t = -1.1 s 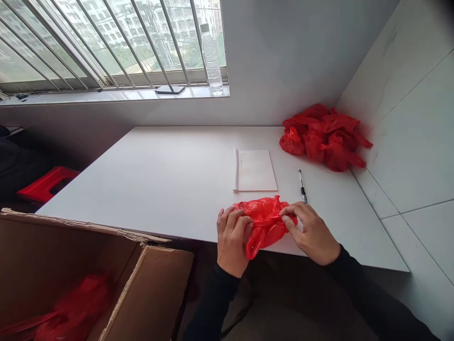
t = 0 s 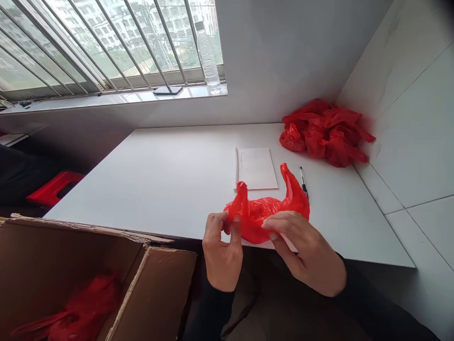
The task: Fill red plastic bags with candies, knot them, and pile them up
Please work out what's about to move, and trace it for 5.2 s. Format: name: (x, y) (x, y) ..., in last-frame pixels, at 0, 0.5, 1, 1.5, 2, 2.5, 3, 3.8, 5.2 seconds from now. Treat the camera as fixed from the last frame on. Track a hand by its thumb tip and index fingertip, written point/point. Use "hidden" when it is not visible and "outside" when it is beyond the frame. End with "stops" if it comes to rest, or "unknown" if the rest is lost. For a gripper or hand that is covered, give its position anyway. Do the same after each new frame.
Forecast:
red plastic bag of candies: (266, 216) (265, 219) (262, 221) (263, 218) (259, 216) (253, 216) (253, 216) (249, 219) (297, 284)
left hand: (236, 219)/(238, 220) (247, 231)/(240, 237) (239, 225)/(242, 226) (233, 214)/(232, 208) (231, 215)/(226, 198) (229, 216)/(221, 198) (231, 218)/(212, 197) (223, 225)/(200, 205) (242, 259)/(218, 213)
right hand: (281, 238)/(270, 235) (273, 229)/(266, 212) (263, 233)/(252, 213) (277, 216)/(273, 210) (262, 217)/(262, 218) (250, 206)/(255, 214) (253, 211)/(256, 211) (265, 209)/(263, 209) (352, 252)/(340, 244)

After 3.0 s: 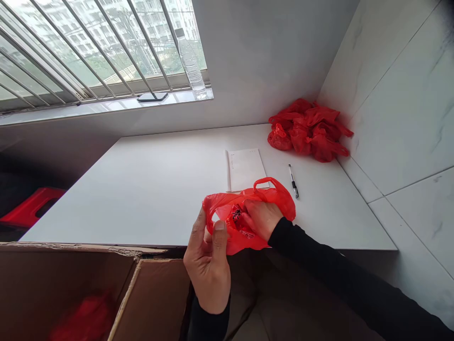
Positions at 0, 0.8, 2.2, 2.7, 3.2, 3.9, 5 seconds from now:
red plastic bag of candies: (245, 218) (240, 221) (280, 282) (256, 314) (253, 329) (248, 302) (233, 272)
left hand: (221, 223)/(201, 203) (213, 230)/(188, 212) (228, 263)/(203, 220) (284, 321)/(293, 326) (296, 338)/outside (243, 300)/(256, 280) (186, 271)/(195, 292)
right hand: (246, 213)/(249, 212) (257, 210)/(255, 210) (329, 244)/(317, 237) (291, 323)/(264, 277) (269, 296)/(252, 292) (255, 287)/(256, 287) (267, 255)/(262, 250)

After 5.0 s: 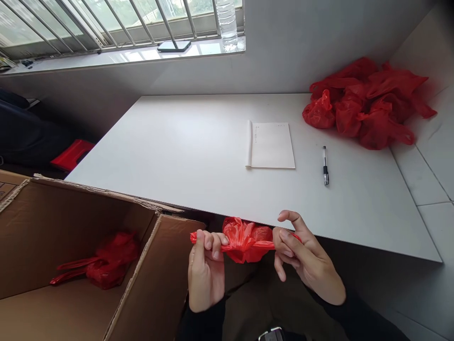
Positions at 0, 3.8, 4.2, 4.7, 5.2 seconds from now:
red plastic bag of candies: (319, 113) (310, 150) (281, 187) (282, 198) (284, 200)
left hand: (200, 231)/(207, 250) (244, 203)/(239, 196) (260, 196)/(254, 193) (257, 207)/(252, 195) (248, 209)/(247, 197)
right hand: (285, 232)/(280, 226) (330, 142)/(318, 153) (313, 183)/(302, 190) (322, 196)/(316, 189) (378, 216)/(369, 200)

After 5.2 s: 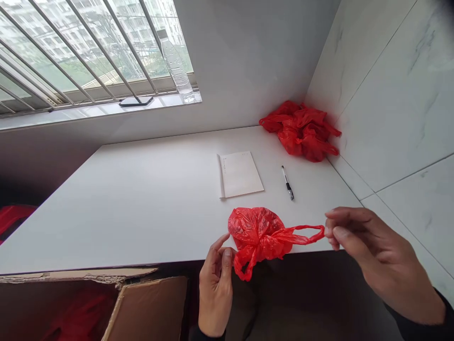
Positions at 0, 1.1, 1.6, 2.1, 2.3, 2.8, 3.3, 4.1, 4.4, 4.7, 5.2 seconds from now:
red plastic bag of candies: (257, 235) (261, 232) (259, 233) (261, 238) (254, 227) (268, 226) (257, 230) (243, 241) (243, 241) (247, 236) (249, 240)
left hand: (230, 251)/(228, 235) (243, 242)/(240, 224) (223, 235)/(223, 241) (229, 236)/(232, 232) (210, 233)/(203, 218) (245, 216)/(240, 209) (213, 225)/(211, 221) (209, 267)/(192, 238) (219, 266)/(204, 238) (215, 259)/(193, 235) (219, 255)/(198, 236)
right hand: (332, 231)/(323, 216) (291, 231)/(290, 234) (298, 219)/(298, 223) (283, 235)/(283, 238) (305, 215)/(304, 214) (283, 250)/(277, 234) (308, 233)/(311, 213) (254, 243)/(241, 239) unknown

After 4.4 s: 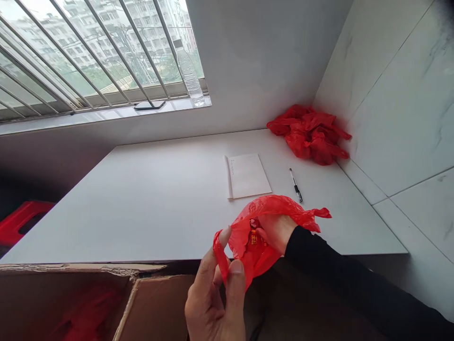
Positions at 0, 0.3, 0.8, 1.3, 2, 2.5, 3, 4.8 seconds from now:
red plastic bag of candies: (257, 237) (258, 235) (260, 238) (258, 238) (261, 238) (264, 236) (267, 237) (277, 244)
left hand: (234, 259)/(219, 233) (229, 253)/(207, 229) (234, 249)/(212, 230) (236, 248)/(213, 228) (237, 246)/(218, 225) (244, 246)/(221, 226) (243, 249)/(219, 224) (237, 277)/(227, 238)

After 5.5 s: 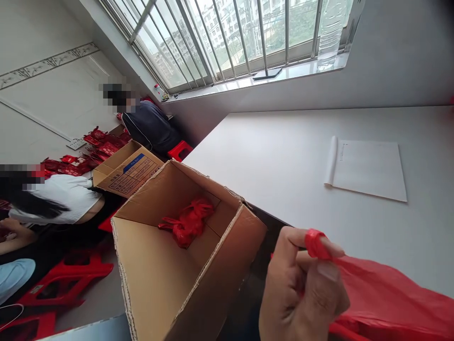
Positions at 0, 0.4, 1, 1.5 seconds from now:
red plastic bag of candies: (387, 298) (327, 293) (320, 258) (326, 266)
left hand: (329, 263)/(338, 257) (353, 303)/(348, 290) (328, 259)/(331, 270) (310, 257)/(323, 249)

